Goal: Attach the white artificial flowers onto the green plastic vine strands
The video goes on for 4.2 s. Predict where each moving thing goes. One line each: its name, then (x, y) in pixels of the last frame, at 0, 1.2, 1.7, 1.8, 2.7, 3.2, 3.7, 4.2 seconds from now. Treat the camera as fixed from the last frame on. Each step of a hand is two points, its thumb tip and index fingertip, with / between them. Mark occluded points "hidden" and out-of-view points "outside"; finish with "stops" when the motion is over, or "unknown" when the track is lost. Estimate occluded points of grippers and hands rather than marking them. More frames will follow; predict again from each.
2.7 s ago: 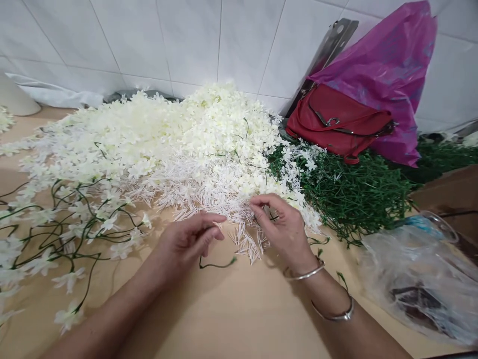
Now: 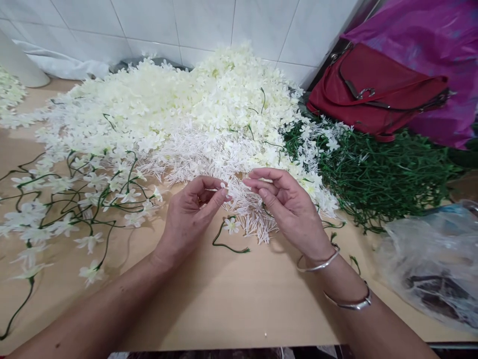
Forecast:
left hand: (228, 190)/(224, 190) (233, 194)/(234, 196) (237, 197)/(241, 199) (237, 198)/(242, 198) (234, 200)/(237, 198) (237, 203)/(243, 202) (236, 205)/(238, 206) (237, 199)/(234, 204)
right hand: (259, 190)/(253, 175) (251, 200)/(253, 205) (245, 214)/(239, 223) (240, 216)/(235, 223) (246, 197)/(245, 201) (250, 199)/(245, 197) (246, 200)/(248, 199) (242, 200)/(252, 201)

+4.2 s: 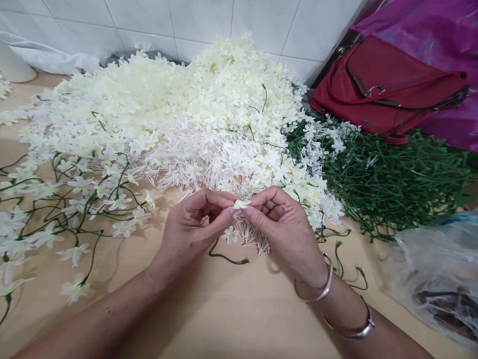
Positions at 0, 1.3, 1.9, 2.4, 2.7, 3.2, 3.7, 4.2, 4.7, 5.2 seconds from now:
green plastic vine strand: (221, 256) (221, 256) (221, 256) (221, 256) (217, 260) (224, 242) (222, 255) (219, 260) (222, 257) (224, 253)
white artificial flower: (241, 204) (242, 208) (271, 192) (262, 195) (264, 191) (252, 208) (247, 216) (243, 215) (240, 216) (246, 214)
left hand: (235, 208)/(232, 213) (236, 215)/(235, 218) (230, 226)/(234, 220) (217, 202)/(219, 201) (228, 225)/(227, 224) (230, 212)/(231, 207) (234, 217)/(235, 217) stops
right hand: (241, 209)/(252, 210) (241, 209)/(241, 198) (268, 187)/(273, 191) (258, 193)/(262, 192) (259, 191)/(264, 190) (250, 208)/(252, 202) (243, 215)/(244, 214) (239, 217)/(244, 216) (235, 216)/(241, 217) (243, 215)/(246, 213)

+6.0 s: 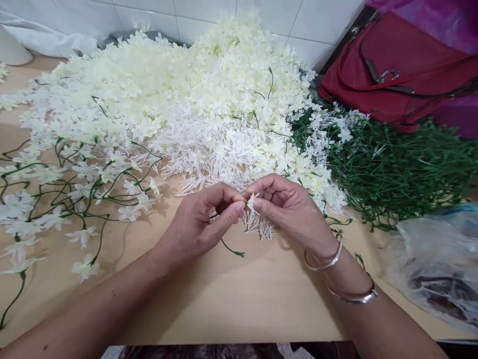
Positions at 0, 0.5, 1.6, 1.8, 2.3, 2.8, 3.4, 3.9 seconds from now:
green plastic vine strand: (225, 244) (205, 248) stops
white artificial flower: (251, 202) (246, 246) stops
left hand: (239, 206)/(239, 211) (228, 204)/(233, 200) (231, 185)/(225, 179) (229, 186)/(222, 185) (243, 191)/(234, 196) (246, 194)/(235, 192) (247, 196)/(242, 195) (248, 193)/(241, 192)
right hand: (247, 199)/(249, 194) (250, 199)/(250, 200) (257, 191)/(251, 190) (262, 191)/(259, 191) (246, 200)/(246, 200) (244, 199)/(235, 197) (251, 194)/(247, 203) (251, 195)/(243, 197)

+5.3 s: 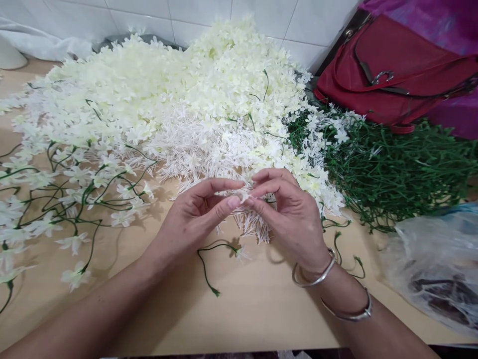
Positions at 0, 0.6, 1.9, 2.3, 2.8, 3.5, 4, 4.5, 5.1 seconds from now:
green plastic vine strand: (201, 253) (211, 278) (215, 251) (211, 252) (216, 250) (216, 248) (215, 254) stops
white artificial flower: (241, 252) (241, 252) (235, 264) (230, 266) (237, 261) (237, 253) (237, 263) (234, 261) (233, 261)
white artificial flower: (243, 194) (266, 183) (246, 204) (245, 206) (241, 207) (237, 209) (238, 204) (241, 211) (241, 212)
left hand: (241, 200)/(243, 194) (221, 279)/(216, 296) (235, 209)/(236, 228) (233, 210)/(221, 234) (234, 212)/(225, 234) (232, 212)/(223, 235) (230, 210)/(228, 231) (232, 212)/(236, 229) (232, 214)/(235, 230)
right hand: (249, 196)/(252, 198) (260, 184)/(271, 186) (246, 205)/(252, 202) (245, 207)/(250, 203) (239, 210)/(245, 205) (235, 211)/(242, 211) (238, 210)/(237, 200) (238, 211)/(241, 209) (237, 210)/(242, 215)

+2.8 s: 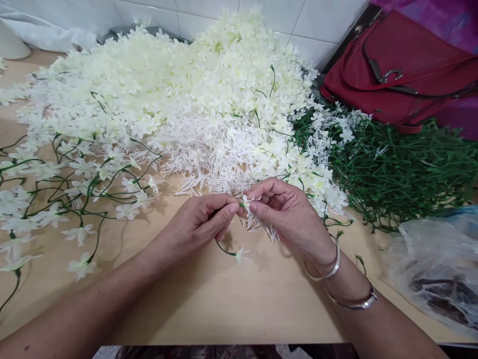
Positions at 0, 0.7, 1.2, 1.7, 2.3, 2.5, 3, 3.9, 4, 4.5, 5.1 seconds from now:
green plastic vine strand: (257, 118) (257, 118) (257, 118) (257, 118) (257, 118) (257, 118) (257, 118) (257, 118) (257, 118) (258, 115) (241, 143)
left hand: (238, 207)/(229, 229) (237, 208)/(227, 230) (235, 205)/(233, 226) (236, 207)/(241, 224) (237, 210)/(239, 225) (238, 210)/(241, 225) (161, 142)/(201, 144) (226, 180)/(238, 168) (228, 171)/(239, 158) (252, 114)/(263, 114) (227, 144)/(223, 149)
right hand: (244, 205)/(250, 200) (240, 207)/(246, 207) (243, 206)/(242, 196) (244, 207)/(246, 205) (242, 205)/(246, 211) (241, 206)/(245, 209) (257, 189)/(253, 185) (258, 187)/(254, 193) (261, 186)/(258, 193) (261, 184)/(254, 187) (278, 181)/(280, 187)

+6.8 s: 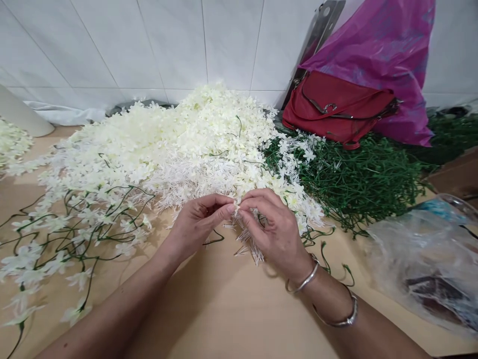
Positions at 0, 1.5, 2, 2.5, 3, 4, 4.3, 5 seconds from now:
green plastic vine strand: (217, 239) (217, 239) (203, 214) (195, 230) (203, 256) (203, 271) (212, 245) (206, 258)
white artificial flower: (237, 206) (243, 206) (240, 207) (233, 215) (227, 229) (222, 243) (225, 239) (221, 238)
left hand: (240, 208)/(238, 209) (192, 228)/(184, 228) (192, 224)/(192, 227) (201, 226)/(189, 210) (213, 231)/(211, 216) (220, 244)/(214, 227) (219, 241)/(218, 239) (218, 237)/(218, 243)
right hand: (244, 207)/(238, 213) (245, 205)/(246, 206) (243, 207)/(243, 207) (234, 214)/(236, 214) (225, 228)/(225, 229) (223, 239)/(220, 246) (224, 237)/(226, 242) (218, 236)/(224, 238)

